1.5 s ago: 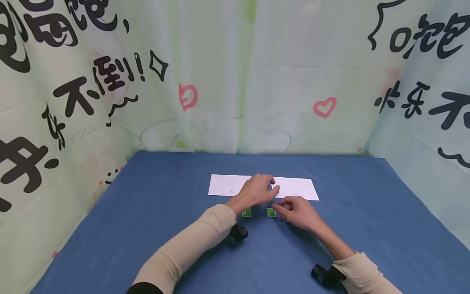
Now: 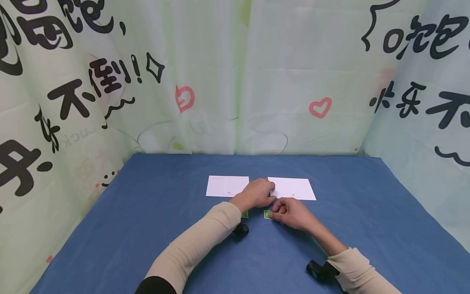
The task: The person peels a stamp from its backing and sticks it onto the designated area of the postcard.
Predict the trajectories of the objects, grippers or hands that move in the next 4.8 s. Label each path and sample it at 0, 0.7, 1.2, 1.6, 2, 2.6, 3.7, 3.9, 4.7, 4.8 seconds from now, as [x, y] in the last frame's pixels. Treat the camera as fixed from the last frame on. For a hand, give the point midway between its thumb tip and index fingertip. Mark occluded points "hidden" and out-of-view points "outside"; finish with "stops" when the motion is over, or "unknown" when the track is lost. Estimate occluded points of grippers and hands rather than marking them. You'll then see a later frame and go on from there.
green postage stamp: [268, 215] [268, 214] [269, 214] [270, 213] [273, 212] [273, 215] [266, 223] [265, 223] [264, 227] [264, 228]
left hand: [278, 194] [279, 192] [276, 189] [274, 192] [270, 197] [269, 216] [271, 224] [271, 227] [268, 231] [268, 232]
right hand: [277, 213] [278, 213] [278, 213] [280, 211] [283, 210] [284, 216] [281, 228] [278, 230] [274, 232] [274, 233]

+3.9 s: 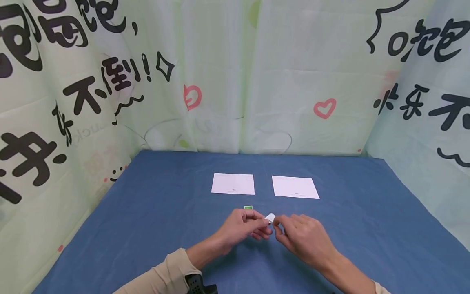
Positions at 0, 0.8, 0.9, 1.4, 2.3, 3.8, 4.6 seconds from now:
green postage stamp: [270, 218] [269, 222] [269, 223] [269, 225] [268, 228] [268, 224] [270, 230]
left hand: [275, 222] [273, 227] [273, 227] [274, 230] [272, 232] [270, 227] [274, 233]
right hand: [282, 225] [279, 227] [278, 228] [277, 231] [283, 229] [283, 232] [277, 238]

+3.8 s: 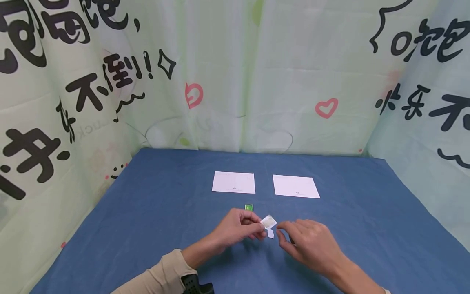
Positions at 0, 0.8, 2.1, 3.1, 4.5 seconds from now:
green postage stamp: [269, 222] [270, 228] [300, 208] [311, 194] [314, 184]
left hand: [271, 226] [274, 232] [279, 208] [279, 189] [285, 183]
right hand: [284, 230] [278, 236] [309, 208] [318, 191] [321, 182]

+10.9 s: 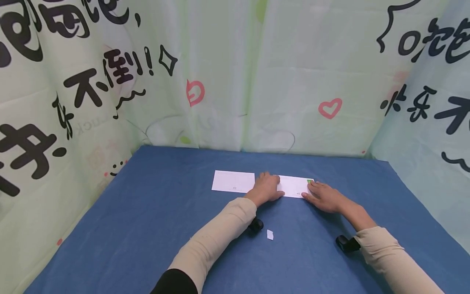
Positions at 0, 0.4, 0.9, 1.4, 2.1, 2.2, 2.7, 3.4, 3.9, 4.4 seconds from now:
left hand: [287, 186] [286, 186] [287, 186] [281, 189] [259, 193] [256, 193] [240, 191] [227, 185] stops
right hand: [309, 189] [309, 190] [313, 193] [313, 201] [299, 205] [297, 205] [284, 205] [272, 201] [267, 201] [259, 206]

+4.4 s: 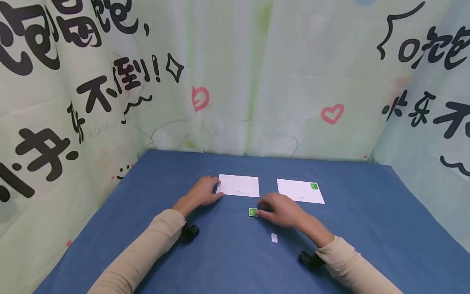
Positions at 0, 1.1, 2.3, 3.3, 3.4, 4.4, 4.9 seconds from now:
green postage stamp: [253, 212] [254, 213] [266, 211] [269, 214] stops
left hand: [228, 188] [229, 190] [249, 200] [275, 218] stops
right hand: [263, 209] [263, 210] [277, 212] [279, 218] stops

